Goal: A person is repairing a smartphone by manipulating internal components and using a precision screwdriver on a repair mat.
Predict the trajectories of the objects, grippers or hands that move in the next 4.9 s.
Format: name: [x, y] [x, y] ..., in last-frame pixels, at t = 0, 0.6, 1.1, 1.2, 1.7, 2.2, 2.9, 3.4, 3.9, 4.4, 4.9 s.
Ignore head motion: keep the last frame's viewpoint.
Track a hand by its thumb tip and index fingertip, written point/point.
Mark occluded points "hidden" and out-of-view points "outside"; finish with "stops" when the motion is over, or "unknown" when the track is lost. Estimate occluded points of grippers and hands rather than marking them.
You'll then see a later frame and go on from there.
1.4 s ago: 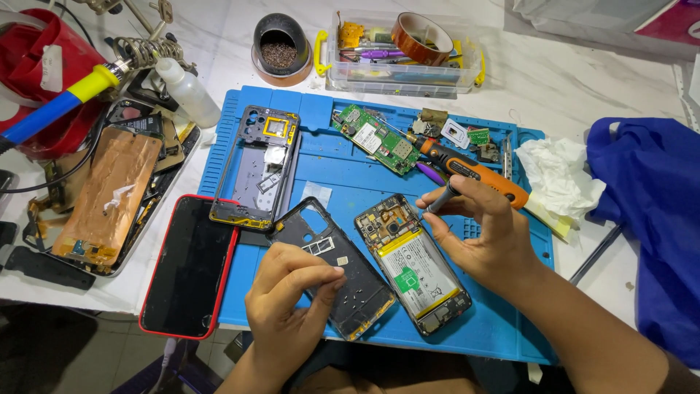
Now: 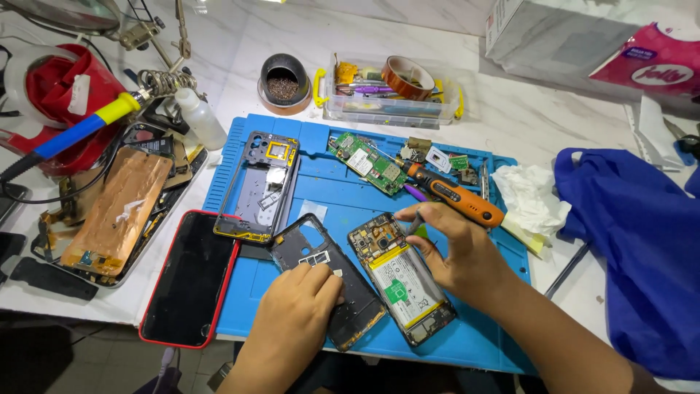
silver precision screwdriver: [416, 223] [415, 221] [449, 314] [439, 310] [433, 306] [431, 306] [414, 204] [404, 197] [405, 194] [400, 200] [398, 195]
left hand: [338, 287]/[331, 299] [346, 288]/[348, 295] [349, 290]/[351, 297] [352, 291]/[354, 298] [353, 289]/[357, 295] [356, 290]/[355, 286] [347, 289]/[354, 279] [343, 288]/[351, 275] [350, 303]/[341, 307] [335, 298]/[339, 311] [351, 291]/[353, 293]
right hand: [409, 248]/[420, 214] [408, 246]/[424, 209] [422, 319]/[416, 292] [437, 319]/[425, 291] [465, 303]/[417, 291] [417, 319]/[421, 286] [406, 222]/[430, 194] [403, 213]/[418, 186] [392, 207]/[418, 183] [386, 214]/[406, 193] [394, 209]/[401, 180]

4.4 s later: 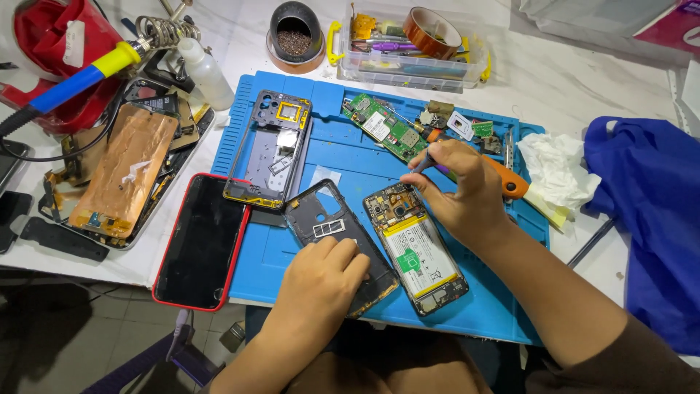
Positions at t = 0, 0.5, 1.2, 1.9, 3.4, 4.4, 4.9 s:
silver precision screwdriver: [422, 164] [419, 159] [423, 169] [433, 248] [420, 164] [405, 168] [405, 177]
left hand: [348, 265]/[352, 278] [367, 258]/[369, 260] [368, 254]/[357, 239] [369, 255]/[356, 239] [359, 249]/[352, 244] [336, 270]/[343, 274] [346, 271]/[343, 274]
right hand: [405, 180]/[430, 156] [413, 175]/[426, 142] [408, 179]/[420, 176] [404, 265]/[488, 249] [408, 183]/[433, 149] [403, 179]/[413, 155] [394, 186]/[415, 174]

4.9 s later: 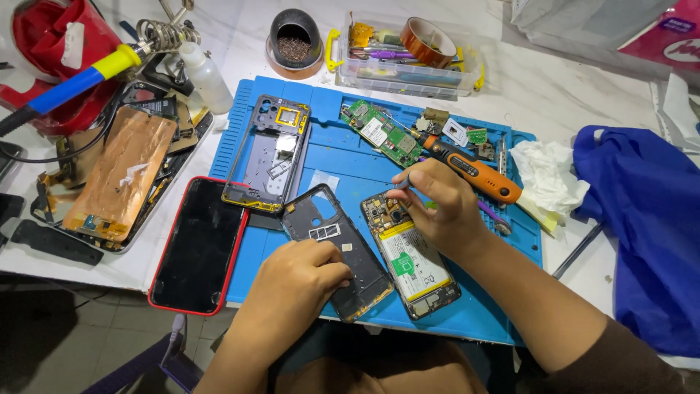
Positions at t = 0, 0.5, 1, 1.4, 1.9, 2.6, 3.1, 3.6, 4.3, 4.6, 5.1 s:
silver precision screwdriver: [404, 184] [407, 176] [435, 182] [455, 293] [449, 291] [454, 293] [449, 296] [448, 291] [430, 186] [407, 177] [391, 179]
left hand: [344, 276]/[341, 279] [350, 270]/[339, 280] [350, 255]/[342, 267] [366, 274]/[338, 259] [362, 276]/[335, 261] [363, 266]/[343, 251] [363, 272]/[345, 254] [364, 269]/[345, 254] [354, 266]/[339, 247] [337, 263]/[326, 259] [348, 259]/[351, 250]
right hand: [392, 192]/[414, 181] [400, 197]/[415, 163] [413, 196]/[462, 165] [515, 295]/[430, 272] [418, 300]/[448, 277] [413, 293]/[443, 284] [416, 298]/[518, 303] [419, 300]/[447, 277] [413, 203]/[462, 166] [395, 196]/[424, 165] [392, 192]/[400, 165]

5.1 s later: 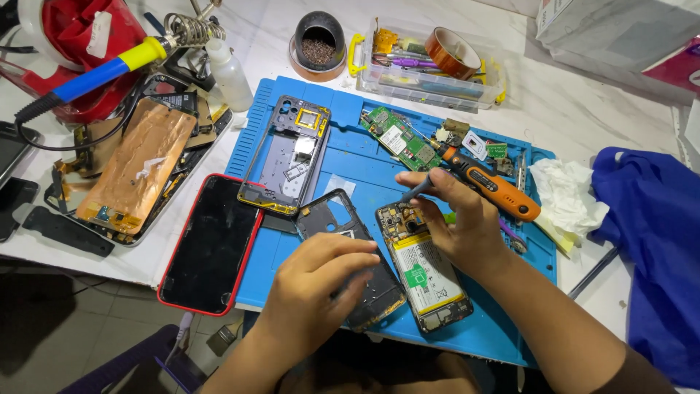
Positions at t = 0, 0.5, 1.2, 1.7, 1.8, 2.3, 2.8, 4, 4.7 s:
silver precision screwdriver: [417, 190] [426, 192] [418, 187] [421, 191] [417, 189] [410, 197] [425, 191] [463, 275] [425, 194]
left hand: [368, 271]/[374, 262] [354, 288]/[355, 297] [351, 284]/[352, 296] [349, 284]/[350, 293] [355, 284]/[356, 296] [352, 281]/[363, 298] [374, 273]/[377, 275] [379, 271]/[358, 263] [366, 260]/[367, 263]
right hand: [414, 203]/[431, 179] [402, 205]/[442, 190] [408, 200]/[430, 171] [400, 207]/[434, 185] [405, 204]/[427, 178] [405, 206]/[419, 190] [405, 202]/[419, 198] [426, 287]/[529, 286] [408, 210]/[442, 179]

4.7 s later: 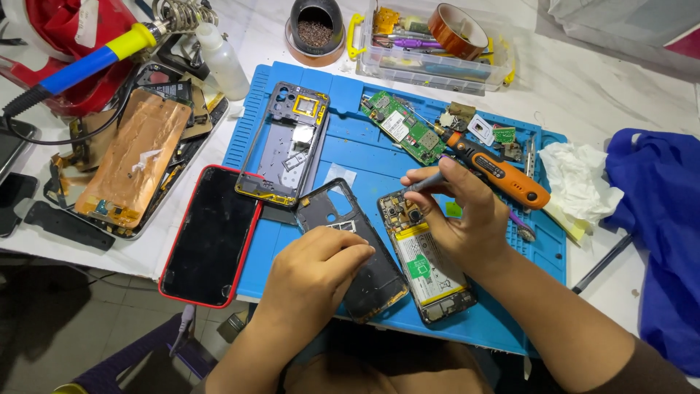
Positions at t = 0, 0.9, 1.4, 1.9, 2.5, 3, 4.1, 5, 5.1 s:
silver precision screwdriver: [425, 183] [404, 189] [413, 186] [408, 188] [404, 191] [468, 232] [452, 256] [415, 181] [413, 181]
left hand: [365, 251]/[366, 254] [347, 275]/[355, 283] [347, 271]/[358, 286] [380, 254]/[376, 261] [377, 252]/[374, 249] [371, 248]/[358, 242] [372, 256]/[342, 260] [360, 267]/[358, 258] [359, 270]/[354, 263]
right hand: [408, 200]/[442, 167] [398, 199]/[414, 179] [394, 204]/[428, 178] [400, 200]/[421, 183] [397, 202]/[417, 182] [428, 241]/[531, 233] [413, 262]/[522, 257] [398, 205]/[433, 164] [396, 204]/[429, 167]

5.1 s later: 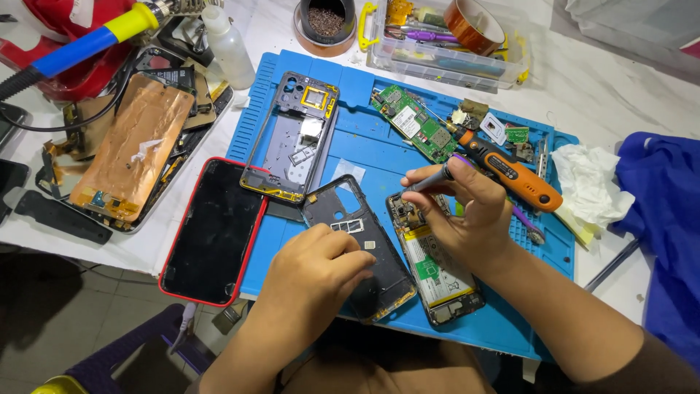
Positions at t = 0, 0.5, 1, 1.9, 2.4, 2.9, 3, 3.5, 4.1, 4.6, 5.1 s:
silver precision screwdriver: [429, 181] [406, 187] [416, 190] [422, 188] [405, 196] [406, 203] [406, 200] [463, 265] [484, 296] [477, 285] [508, 179]
left hand: [367, 270]/[363, 263] [358, 259]/[361, 265] [361, 289]/[357, 298] [393, 264]/[385, 258] [389, 253]/[387, 256] [397, 265]/[386, 247] [394, 268]/[383, 254] [394, 274]/[370, 258] [391, 277]/[356, 275] [397, 274]/[376, 267] [361, 241]/[380, 239]
right hand: [409, 203]/[450, 167] [408, 199]/[423, 174] [393, 202]/[433, 185] [398, 201]/[438, 181] [401, 206]/[414, 184] [395, 202]/[422, 195] [391, 209]/[420, 192] [440, 276]/[431, 258] [444, 294]/[553, 299] [439, 289]/[563, 293] [482, 193]/[555, 160]

